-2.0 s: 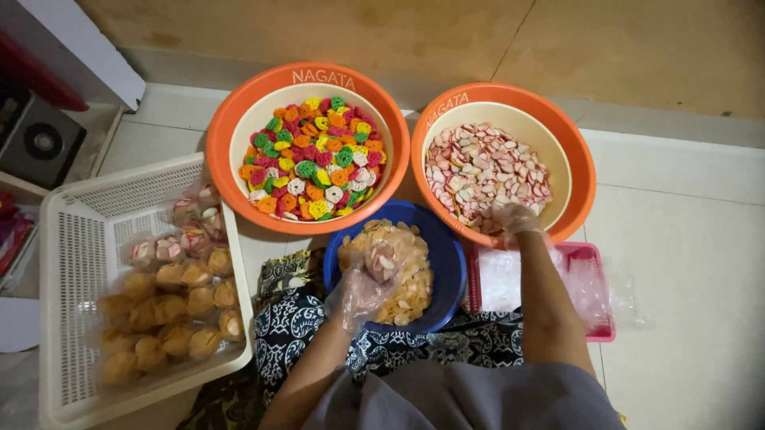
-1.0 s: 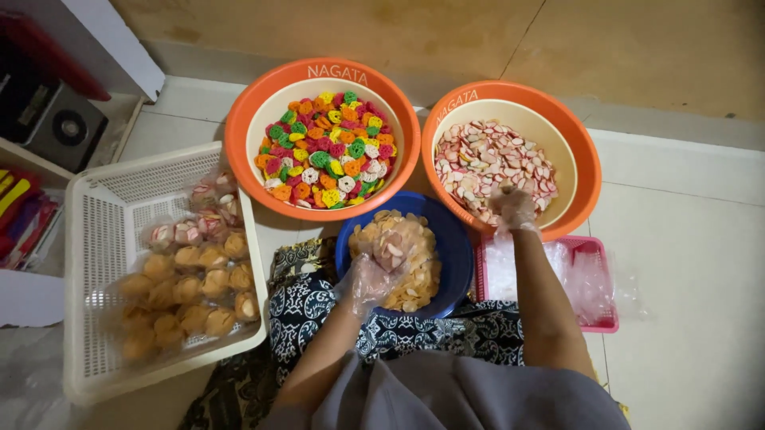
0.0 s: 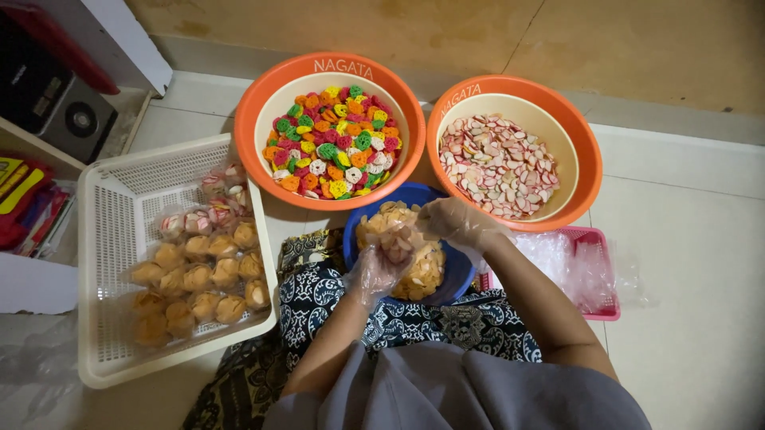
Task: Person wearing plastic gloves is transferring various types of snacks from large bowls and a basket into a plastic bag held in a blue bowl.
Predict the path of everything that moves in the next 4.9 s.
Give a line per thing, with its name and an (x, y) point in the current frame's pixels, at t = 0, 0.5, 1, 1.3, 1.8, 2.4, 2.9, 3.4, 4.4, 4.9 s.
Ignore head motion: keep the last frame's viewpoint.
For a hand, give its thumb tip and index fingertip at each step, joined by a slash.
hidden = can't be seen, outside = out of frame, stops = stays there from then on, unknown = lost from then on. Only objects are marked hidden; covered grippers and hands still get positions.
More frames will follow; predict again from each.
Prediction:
left hand: (367, 227)/(384, 245) (374, 225)/(385, 249) (381, 231)/(392, 241) (376, 234)/(388, 238) (375, 228)/(386, 236) (381, 226)/(390, 235) (388, 224)/(387, 239) (389, 229)/(391, 242) (385, 240)/(393, 249) (398, 234)/(394, 240)
right hand: (415, 222)/(413, 214) (413, 230)/(410, 222) (476, 188)/(482, 185) (507, 221)/(499, 219) (480, 210)/(477, 193) (473, 180)/(474, 176) (412, 218)/(409, 207) (409, 233)/(414, 223) (420, 209)/(415, 211) (447, 202)/(456, 192)

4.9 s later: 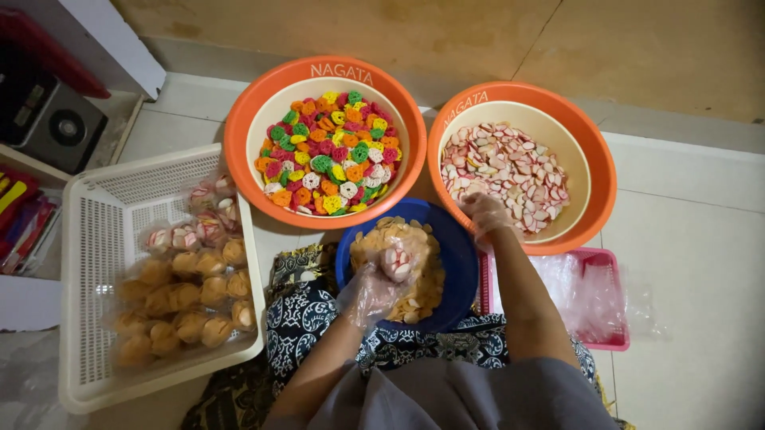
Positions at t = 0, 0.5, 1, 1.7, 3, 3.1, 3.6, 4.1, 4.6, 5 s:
left hand: (393, 253)/(389, 259) (386, 249)/(384, 263) (383, 246)/(384, 259) (386, 250)/(387, 262) (382, 249)/(374, 263) (386, 251)/(376, 260) (397, 256)/(393, 257) (394, 256)/(385, 265) (380, 247)/(390, 259) (378, 250)/(384, 264)
right hand: (448, 211)/(459, 201) (497, 214)/(495, 209) (404, 252)/(403, 242) (409, 268)/(401, 256) (492, 199)/(494, 192) (476, 191)/(480, 186) (464, 204)/(472, 192) (492, 210)/(496, 203) (440, 220)/(444, 205) (401, 255)/(402, 235)

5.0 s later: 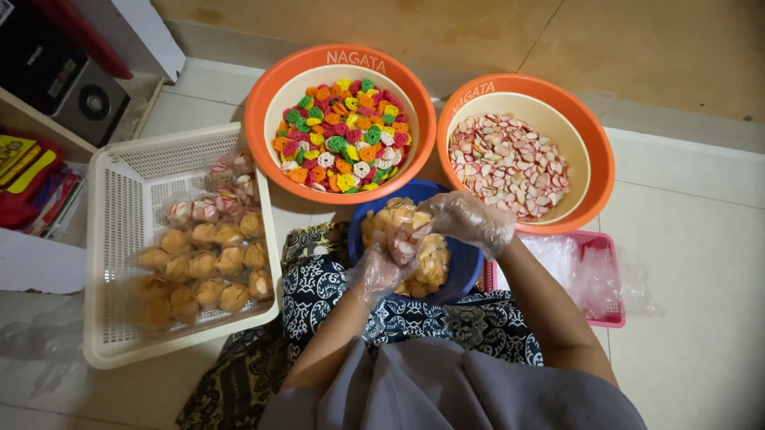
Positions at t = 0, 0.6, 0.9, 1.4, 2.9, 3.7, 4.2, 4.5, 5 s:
clear plastic bag of pink-and-white crackers: (402, 242) (403, 241) (408, 239) (415, 228) (404, 243) (404, 240) (396, 235) stops
left hand: (390, 227)/(395, 241) (386, 224)/(399, 235) (402, 230)/(400, 237) (411, 216)/(412, 225) (403, 236)/(398, 246) (399, 227)/(406, 233) (373, 219)/(389, 230) (370, 223)/(389, 225) (379, 222)/(383, 228)
right hand: (413, 231)/(413, 213) (421, 223)/(417, 214) (486, 176)/(491, 167) (477, 171)/(479, 165) (439, 216)/(432, 206) (416, 255)/(417, 250) (415, 233)/(404, 239) (408, 240)/(403, 238) (412, 250)/(413, 238)

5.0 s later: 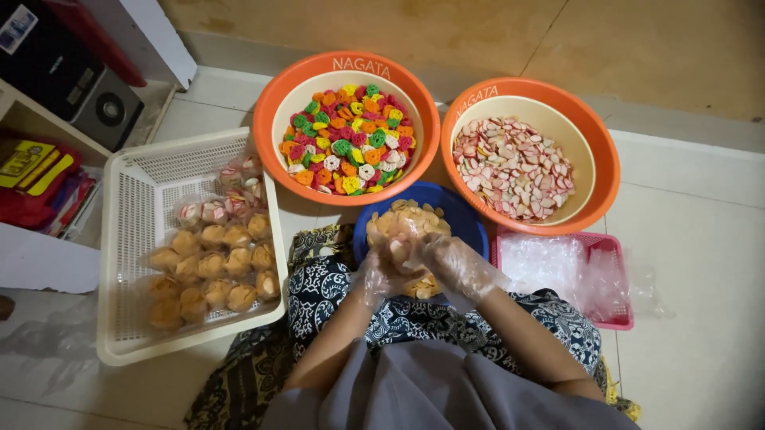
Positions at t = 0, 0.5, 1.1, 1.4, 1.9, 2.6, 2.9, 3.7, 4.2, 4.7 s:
left hand: (386, 233)/(390, 239) (393, 235)/(411, 243) (386, 234)/(411, 251) (382, 234)/(408, 250) (387, 231)/(407, 235) (372, 232)/(393, 241) (378, 229)/(395, 248) (372, 229)/(390, 248) (389, 226)/(388, 246) (405, 244)/(392, 252)
right hand: (419, 261)/(420, 249) (427, 260)/(429, 243) (482, 216)/(483, 215) (486, 221)/(493, 220) (524, 201)/(500, 197) (409, 240)/(410, 225) (428, 230)/(427, 222) (494, 223)/(488, 218) (488, 206)/(490, 204) (493, 187)/(495, 186)

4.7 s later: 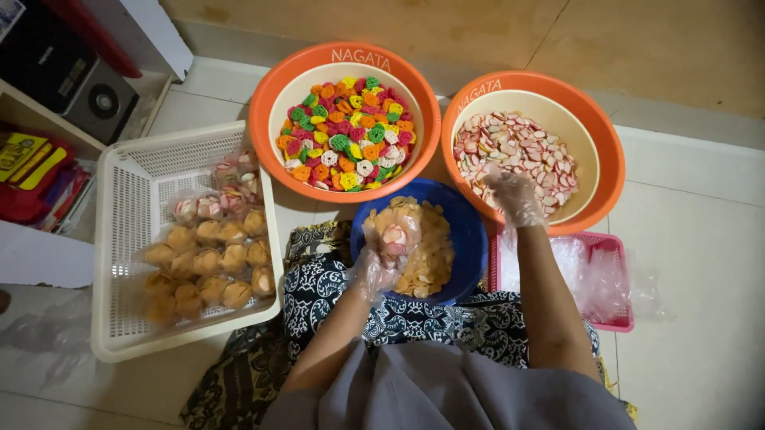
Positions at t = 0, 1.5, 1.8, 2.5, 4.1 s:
clear plastic bag of pink-and-white crackers: (396, 236) (343, 226) (276, 201) (235, 186) (205, 175)
left hand: (399, 235)/(386, 243) (343, 211)/(337, 215) (260, 172)/(257, 180) (213, 184)/(217, 179) (372, 219)/(370, 216)
right hand: (491, 179)/(494, 178) (363, 208)/(365, 193) (312, 167)/(313, 160) (251, 202)/(238, 200) (461, 217)/(455, 223)

